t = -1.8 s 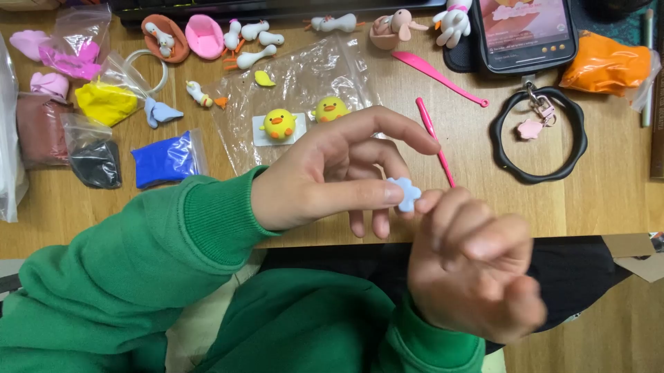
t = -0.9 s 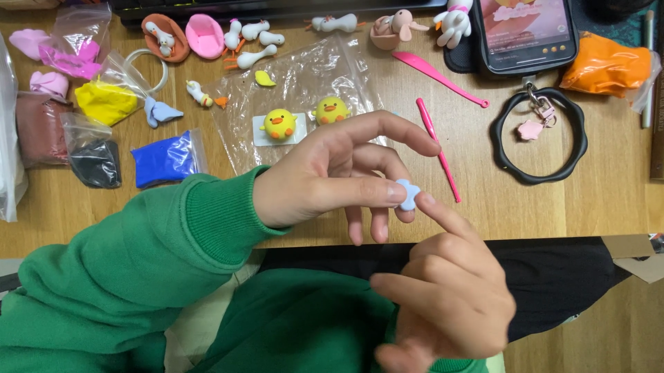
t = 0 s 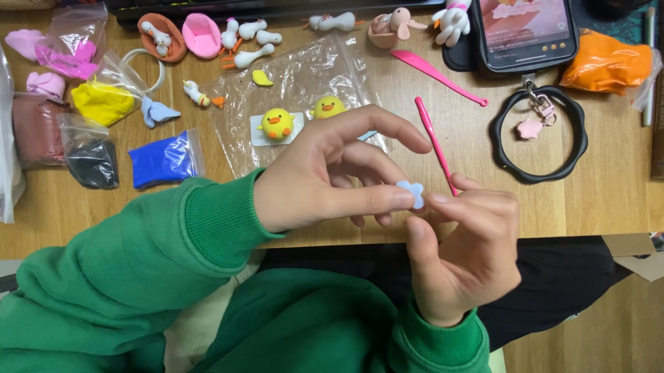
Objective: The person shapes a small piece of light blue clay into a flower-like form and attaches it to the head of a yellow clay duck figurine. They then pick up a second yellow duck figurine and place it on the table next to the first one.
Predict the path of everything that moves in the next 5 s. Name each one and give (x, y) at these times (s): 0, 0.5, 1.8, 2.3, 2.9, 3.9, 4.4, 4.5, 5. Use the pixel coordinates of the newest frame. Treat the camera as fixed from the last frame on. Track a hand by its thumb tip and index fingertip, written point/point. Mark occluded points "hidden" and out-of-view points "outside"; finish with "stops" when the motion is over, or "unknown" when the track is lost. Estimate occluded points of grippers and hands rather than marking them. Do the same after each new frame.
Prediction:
light blue clay flower: (411, 195) (419, 199) (420, 165) (414, 167) (409, 205) (409, 220) (411, 216) (414, 213) (413, 186)
left hand: (409, 201)/(425, 154) (414, 222)/(429, 161) (413, 180)/(426, 160) (410, 180)/(415, 156) (407, 204)/(416, 207) (406, 217)/(416, 220) (410, 217)/(414, 221) (409, 215)/(417, 216) (411, 189)/(416, 193)
right hand: (415, 218)/(440, 202) (435, 205)/(438, 198) (431, 179)/(425, 168) (423, 179)/(427, 174) (501, 303)/(471, 278) (522, 332)/(472, 291) (530, 312)/(487, 279) (512, 314)/(481, 279) (437, 306)/(430, 271)

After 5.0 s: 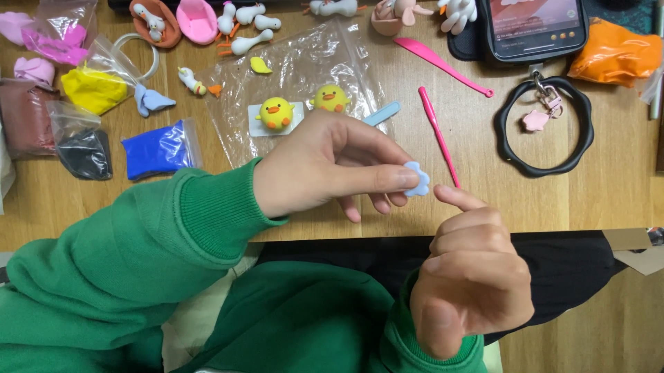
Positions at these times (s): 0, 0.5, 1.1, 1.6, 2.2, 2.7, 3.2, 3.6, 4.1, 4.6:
light blue clay flower: (416, 179) (414, 172) (411, 169) (410, 168) (409, 170) (412, 181) (413, 192) (413, 193) (413, 192) (414, 187)
left hand: (415, 182)/(420, 186) (415, 177)/(418, 177) (417, 182)/(415, 178) (415, 177)/(418, 174) (413, 180)/(414, 179) (409, 181)/(420, 187) (412, 192)/(421, 202) (413, 195)/(419, 206) (411, 194)/(418, 204) (413, 190)/(421, 191)
right hand: (441, 302)/(433, 266) (428, 298)/(422, 259) (411, 287)/(412, 252) (416, 295)/(411, 253) (409, 292)/(406, 254) (441, 217)/(456, 202) (426, 211)/(448, 200) (430, 215)/(450, 201) (429, 211)/(457, 205) (431, 201)/(443, 190)

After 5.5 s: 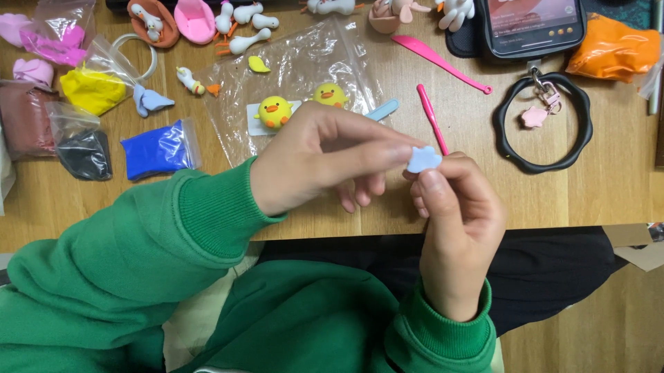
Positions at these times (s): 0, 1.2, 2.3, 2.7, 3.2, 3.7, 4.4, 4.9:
light blue clay flower: (423, 160) (425, 175) (428, 187) (410, 185) (407, 186) (403, 184) (423, 186) (422, 197)
left hand: (406, 155)/(425, 157) (418, 196)/(434, 153) (418, 200)/(430, 180) (408, 189)/(407, 193) (407, 186)/(406, 196) (408, 185)/(399, 201) (414, 191)/(431, 188) (414, 204)/(435, 187)
right hand: (429, 173)/(415, 179) (438, 182)/(416, 201) (436, 201)/(446, 194) (459, 266)/(448, 274) (422, 331)/(413, 276) (369, 307)/(377, 256) (422, 205)/(452, 197) (422, 207)/(454, 197)

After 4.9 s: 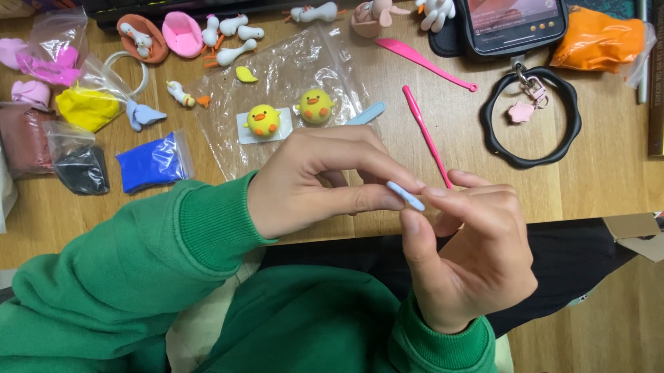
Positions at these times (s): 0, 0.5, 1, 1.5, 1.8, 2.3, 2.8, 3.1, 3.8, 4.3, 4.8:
light blue clay flower: (406, 196) (403, 204) (404, 176) (395, 168) (396, 160) stops
left hand: (398, 202)/(417, 186) (382, 200)/(405, 217) (389, 177)/(391, 185) (395, 171)/(386, 180) (393, 165)/(391, 172) (393, 165)/(394, 174) (391, 164)/(390, 176) (391, 167)/(389, 181) stops
right hand: (408, 206)/(438, 194) (408, 212)/(425, 213) (440, 186)/(431, 170) (449, 205)/(437, 206) (384, 271)/(385, 243) (369, 268)/(372, 237) (387, 181)/(432, 171) (389, 176)/(426, 164) (397, 181)/(437, 172) (401, 178)/(437, 174) (399, 175)/(421, 178)

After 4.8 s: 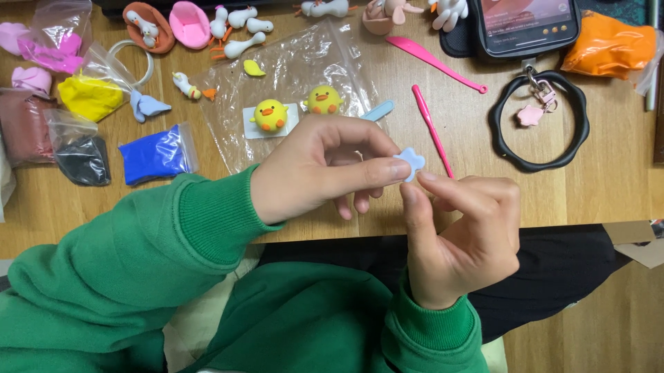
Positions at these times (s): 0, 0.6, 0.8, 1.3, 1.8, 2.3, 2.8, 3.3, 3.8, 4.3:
light blue clay flower: (410, 164) (404, 163) (403, 164) (405, 169) (408, 172) (411, 171) (410, 182) (414, 176) (405, 166) (407, 159)
left hand: (404, 171)/(404, 180) (402, 170)/(397, 176) (403, 168)/(395, 180) (401, 170)/(396, 181) (404, 177)/(403, 185) (406, 177)/(408, 185) (402, 173)/(402, 195) (401, 175)/(414, 182) (406, 173)/(402, 181) (404, 165)/(399, 177)
right hand: (409, 175)/(431, 179) (359, 279)/(367, 244) (355, 281)/(365, 240) (393, 309)/(391, 251) (406, 307)/(398, 251) (410, 205)/(463, 161) (409, 195)/(434, 169) (420, 182)/(427, 176) (439, 201)/(443, 183) (355, 277)/(357, 249)

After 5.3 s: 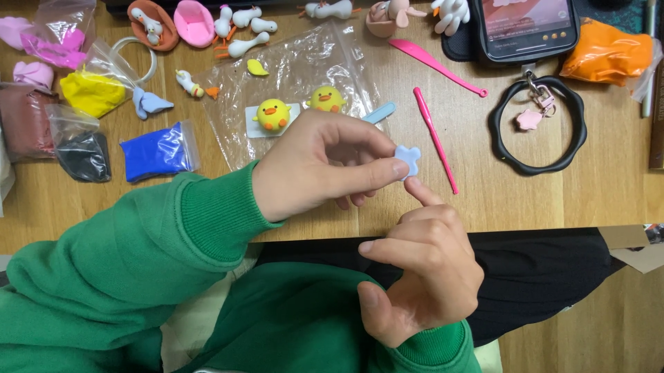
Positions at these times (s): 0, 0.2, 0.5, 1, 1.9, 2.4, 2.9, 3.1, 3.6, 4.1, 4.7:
light blue clay flower: (407, 162) (406, 161) (406, 161) (406, 161) (404, 158) (404, 161) (405, 158) (405, 158) (401, 168) (402, 186) (389, 195)
pink stick sculpting tool: (436, 140) (436, 140) (436, 140) (436, 140) (436, 140) (436, 140) (436, 140) (436, 140) (436, 140) (436, 140) (453, 125)
left hand: (404, 173)/(401, 179) (405, 174)/(405, 177) (406, 174)/(406, 177) (404, 174)/(404, 177) (403, 172)/(398, 172) (406, 174)/(394, 178) (405, 170)/(402, 173) (405, 170)/(402, 173) (405, 180)/(401, 183) (403, 192)/(398, 199) (391, 198)/(382, 204)
right hand: (368, 282)/(365, 249) (368, 281)/(365, 249) (366, 280)/(367, 247) (370, 283)/(370, 251) (376, 286)/(374, 251) (373, 285)/(373, 250) (351, 286)/(351, 253) (355, 287)/(354, 255) (372, 282)/(371, 244) (411, 202)/(418, 151) (411, 197)/(412, 166)

